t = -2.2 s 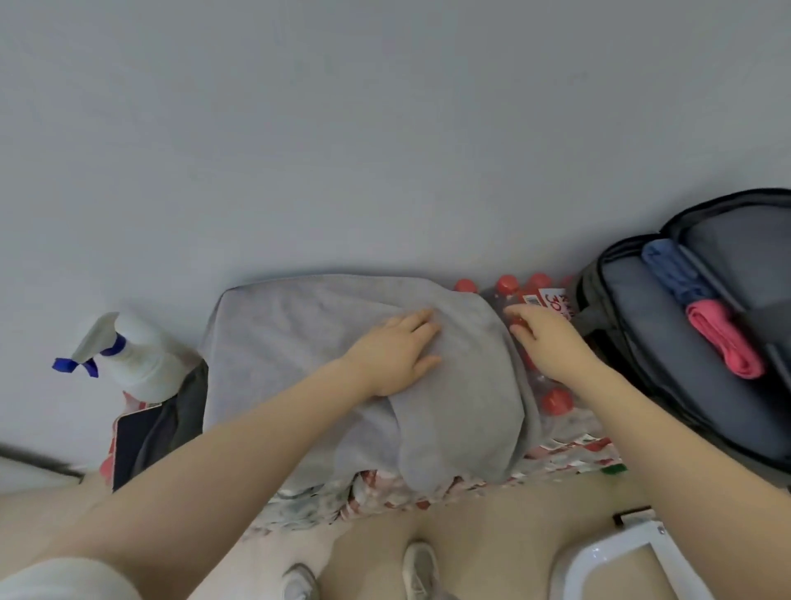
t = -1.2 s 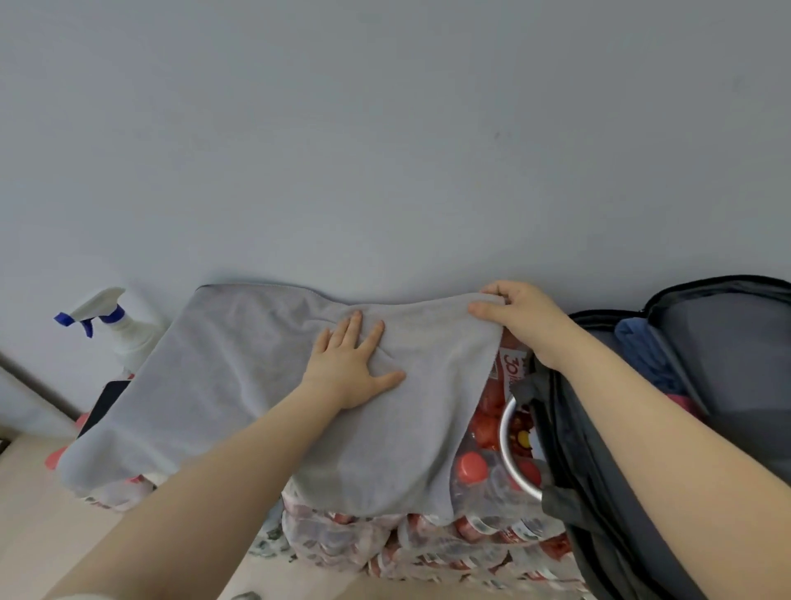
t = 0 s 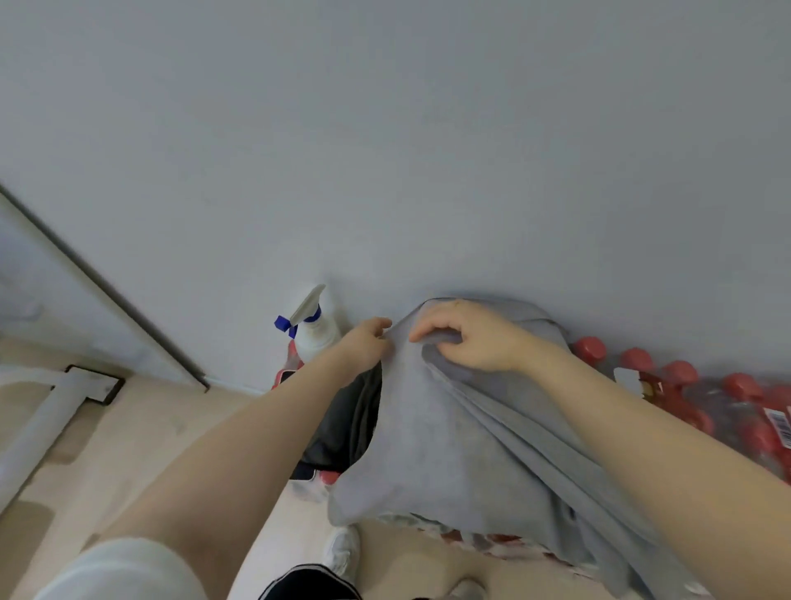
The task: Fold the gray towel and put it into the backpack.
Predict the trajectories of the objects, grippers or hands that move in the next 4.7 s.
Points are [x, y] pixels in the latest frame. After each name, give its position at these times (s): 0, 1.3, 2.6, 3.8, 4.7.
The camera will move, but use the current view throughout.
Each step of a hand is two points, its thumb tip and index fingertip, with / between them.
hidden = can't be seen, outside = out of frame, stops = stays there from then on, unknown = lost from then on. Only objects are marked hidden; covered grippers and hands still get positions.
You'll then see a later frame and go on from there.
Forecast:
gray towel: [476, 433] [452, 460] outside [573, 468] [583, 492]
left hand: [391, 342]/[393, 327] [455, 328]/[446, 330] [494, 544]/[505, 561] [467, 352]/[450, 331] [449, 534]/[446, 531]
right hand: [440, 343]/[411, 339] [442, 312]/[444, 329] outside [732, 457]/[730, 440] outside

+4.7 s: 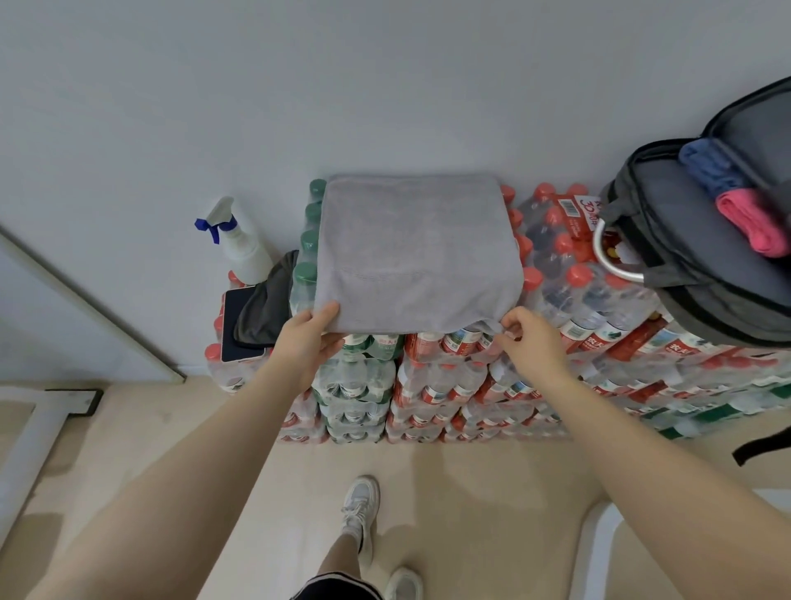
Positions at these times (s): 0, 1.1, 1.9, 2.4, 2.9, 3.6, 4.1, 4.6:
gray towel: [418, 254] [430, 308] [431, 257] [425, 258] [425, 252] [422, 249] [430, 244] [422, 244]
left hand: [337, 304]/[338, 308] [312, 363]/[333, 344] [349, 203]/[349, 211] [363, 226]/[361, 221] [363, 200]/[354, 200] [360, 181]/[366, 167] [408, 225]/[392, 195] [468, 245]/[458, 205]
right hand: [496, 332]/[501, 330] [549, 373]/[545, 362] [518, 206]/[502, 202] [497, 232]/[497, 225] [506, 206]/[506, 206] [489, 197]/[495, 186] [468, 224]/[480, 198] [505, 239]/[511, 254]

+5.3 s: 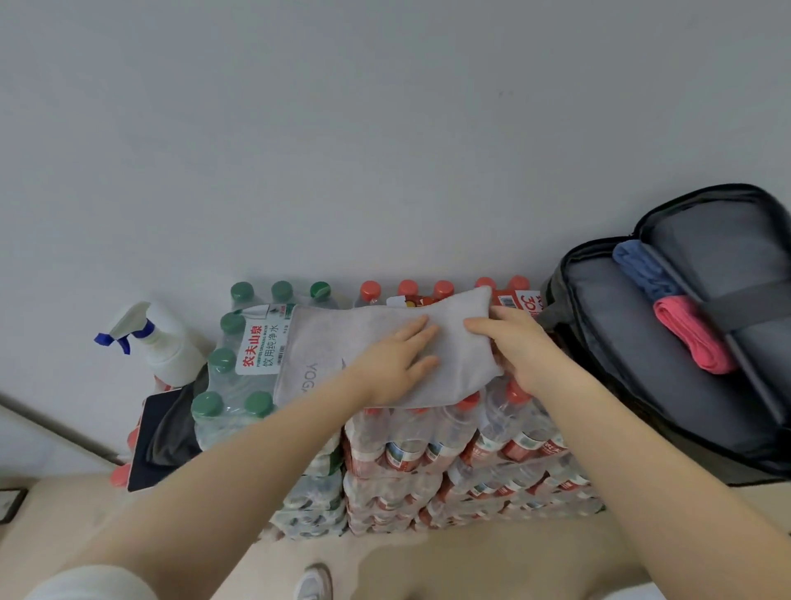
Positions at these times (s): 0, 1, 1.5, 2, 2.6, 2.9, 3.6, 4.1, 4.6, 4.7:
gray towel: [386, 353] [344, 360] [349, 356] [340, 346] [381, 345] [390, 345] [385, 343] [502, 313] [633, 345] [644, 355]
left hand: [435, 352]/[433, 316] [356, 303]/[371, 286] [349, 327]/[334, 317] [320, 311]/[315, 313] [386, 344]/[412, 339] [392, 387]/[413, 308] [345, 409]/[412, 342] [488, 331]/[522, 276] [644, 313]/[642, 248] [650, 320]/[662, 262]
right hand: [463, 321]/[458, 316] [355, 341]/[372, 304] [352, 347]/[368, 302] [356, 336]/[370, 303] [380, 332]/[399, 309] [402, 373]/[406, 318] [418, 423]/[400, 368] [547, 305]/[537, 287] [731, 346]/[760, 304] [733, 394]/[790, 324]

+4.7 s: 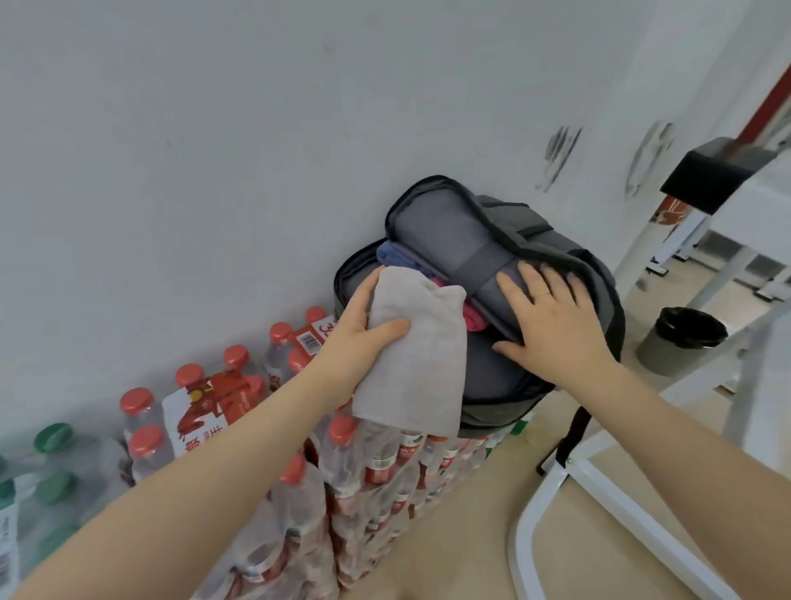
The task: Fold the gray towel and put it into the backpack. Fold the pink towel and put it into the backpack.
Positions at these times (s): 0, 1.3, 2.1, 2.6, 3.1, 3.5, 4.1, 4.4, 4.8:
gray towel: [415, 351] [521, 347] [519, 338] [495, 335] stops
left hand: [407, 318]/[394, 264] [509, 398]/[518, 350] [505, 379]/[515, 345] [463, 366]/[444, 342] outside unknown
right hand: [493, 345]/[502, 274] [547, 308]/[547, 273] [532, 325]/[532, 291] [505, 330]/[502, 302] outside unknown

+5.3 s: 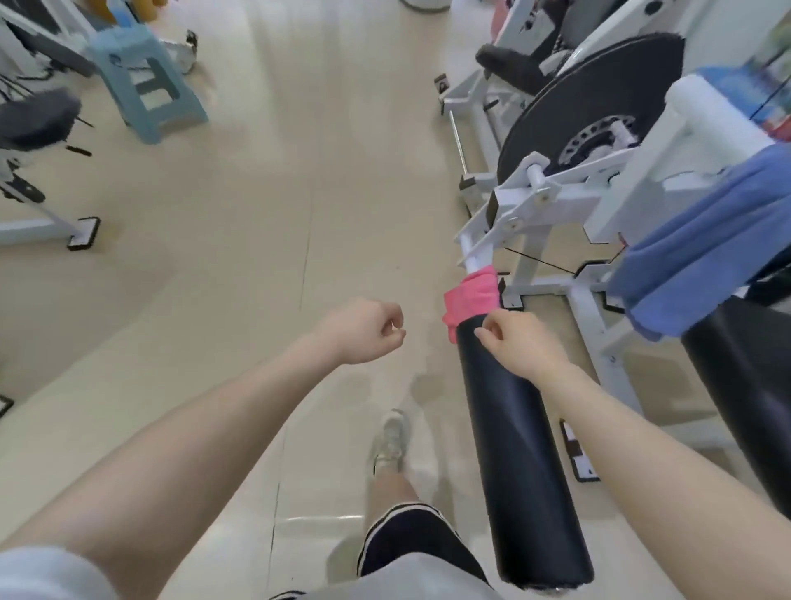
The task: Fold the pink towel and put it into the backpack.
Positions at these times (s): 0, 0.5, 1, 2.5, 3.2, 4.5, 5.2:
pink towel: [471, 298] [473, 315] [472, 322] outside hidden hidden hidden
left hand: [399, 327]/[397, 326] [440, 209]/[439, 213] [429, 219]/[430, 227] outside unknown
right hand: [479, 326]/[490, 338] [497, 268]/[497, 262] [497, 276]/[499, 277] outside unknown

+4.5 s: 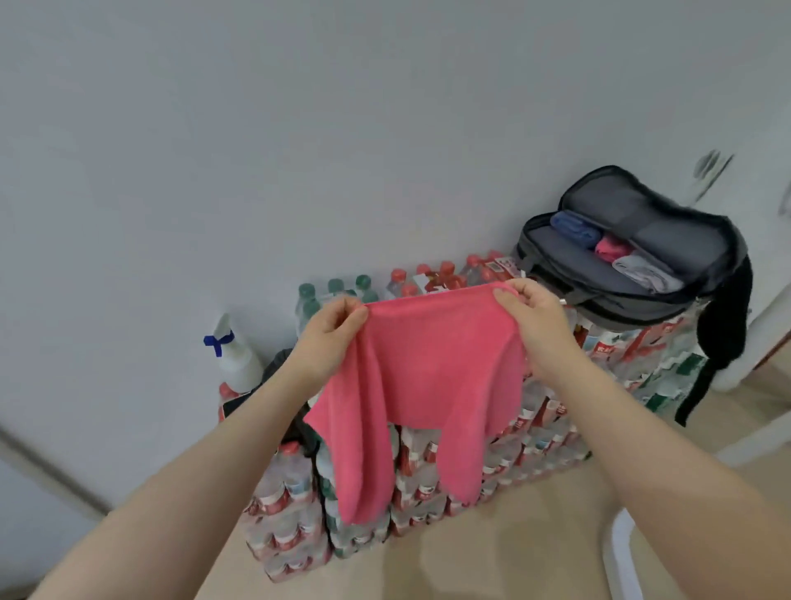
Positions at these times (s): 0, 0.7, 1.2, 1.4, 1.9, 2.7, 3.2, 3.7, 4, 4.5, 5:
pink towel: [426, 371] [414, 317] [403, 323] [393, 327] [385, 321] [402, 326] [417, 310] [422, 300] [413, 287] [363, 350] [356, 345]
left hand: [364, 308]/[364, 324] [345, 278]/[340, 279] [305, 327]/[296, 336] [284, 319]/[280, 323] [307, 291]/[308, 290] [448, 286]/[428, 267] [472, 296]/[440, 260] [451, 273]/[426, 267] [343, 288]/[340, 278] [288, 334]/[298, 335] [295, 315]/[300, 323]
right hand: [492, 291]/[492, 294] [444, 227]/[448, 228] [310, 306]/[304, 304] [298, 316]/[295, 316] [346, 283]/[339, 278] [464, 280]/[470, 277] [484, 235]/[487, 228] [458, 230]/[451, 225] [373, 226]/[373, 221] [305, 297]/[301, 297] [309, 295]/[307, 297]

